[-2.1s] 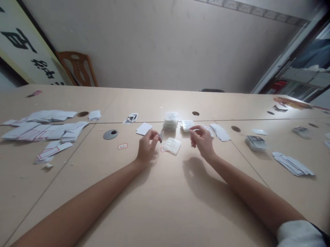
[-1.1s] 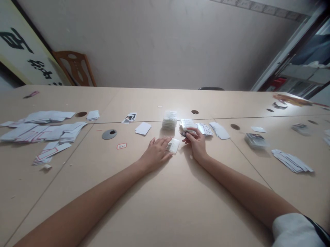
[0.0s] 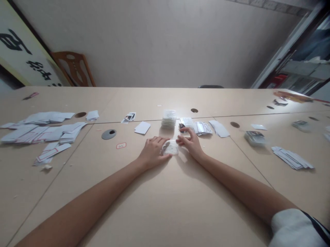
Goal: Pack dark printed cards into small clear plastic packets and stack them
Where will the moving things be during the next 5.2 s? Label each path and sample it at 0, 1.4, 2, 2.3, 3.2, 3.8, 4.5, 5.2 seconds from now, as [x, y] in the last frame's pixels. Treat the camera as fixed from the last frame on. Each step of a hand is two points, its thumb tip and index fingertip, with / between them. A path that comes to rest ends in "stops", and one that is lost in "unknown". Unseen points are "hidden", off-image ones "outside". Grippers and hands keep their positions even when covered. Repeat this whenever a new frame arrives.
dark printed card: [182, 128] [176, 132] [176, 131] [176, 133] [176, 135] [176, 132] stops
left hand: [172, 154]/[171, 140] [177, 164]/[174, 147] [173, 150]/[171, 139] [170, 146]/[172, 142] [166, 147]/[169, 143] [163, 138]/[165, 135] [159, 138]/[159, 135] [171, 153]/[172, 140]
right hand: [179, 135]/[180, 132] [175, 143]/[177, 134] [177, 141]/[180, 131] [174, 141]/[180, 131] [172, 143]/[179, 131] [176, 139]/[182, 130] [179, 138]/[187, 127] [178, 137]/[185, 127]

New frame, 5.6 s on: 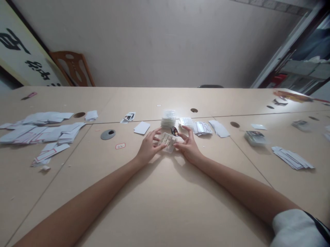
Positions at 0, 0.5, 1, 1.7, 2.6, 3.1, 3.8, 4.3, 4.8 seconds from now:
dark printed card: [174, 131] [175, 130] [175, 130] [183, 140] [176, 146] stops
small clear plastic packet: [168, 143] [168, 144] [168, 144] [173, 147] [172, 151] stops
left hand: [167, 144]/[163, 129] [169, 147]/[166, 136] [169, 146]/[165, 137] [172, 145]/[166, 141] [172, 144]/[171, 144] stops
right hand: [174, 145]/[183, 127] [174, 146]/[184, 124] [174, 145]/[184, 124] [181, 138]/[181, 136] [175, 144]/[177, 142] [175, 145]/[177, 145] stops

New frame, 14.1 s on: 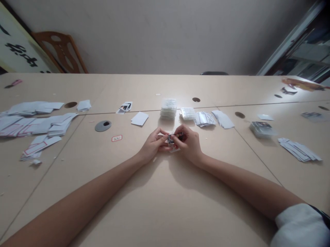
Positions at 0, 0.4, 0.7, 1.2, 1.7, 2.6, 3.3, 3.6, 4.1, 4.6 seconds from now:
right hand: [173, 136]/[177, 137] [173, 136]/[177, 137] [172, 135]/[177, 137] [175, 131]/[174, 133] [175, 132]/[175, 135] [178, 137]/[177, 135] [177, 135]/[181, 131] [176, 134]/[182, 130] [176, 134]/[182, 131] [180, 131]/[182, 133]

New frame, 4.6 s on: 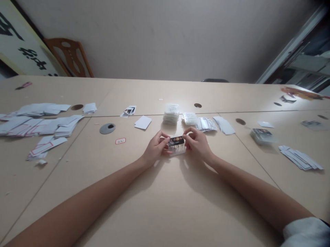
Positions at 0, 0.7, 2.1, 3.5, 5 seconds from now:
dark printed card: [177, 141] [174, 136] [257, 116] [263, 128] [266, 128]
small clear plastic packet: [177, 146] [174, 142] [258, 124] [264, 130] [267, 131]
dark printed card: hidden [142, 122] [142, 122] [142, 122] [153, 125]
left hand: [173, 137]/[168, 140] [173, 142]/[166, 136] [171, 139]/[169, 134] [172, 140]/[171, 139] [144, 125]/[146, 121]
right hand: [183, 135]/[185, 138] [182, 139]/[182, 138] [246, 126]/[271, 118] [253, 133]/[274, 128] [179, 116]/[176, 110]

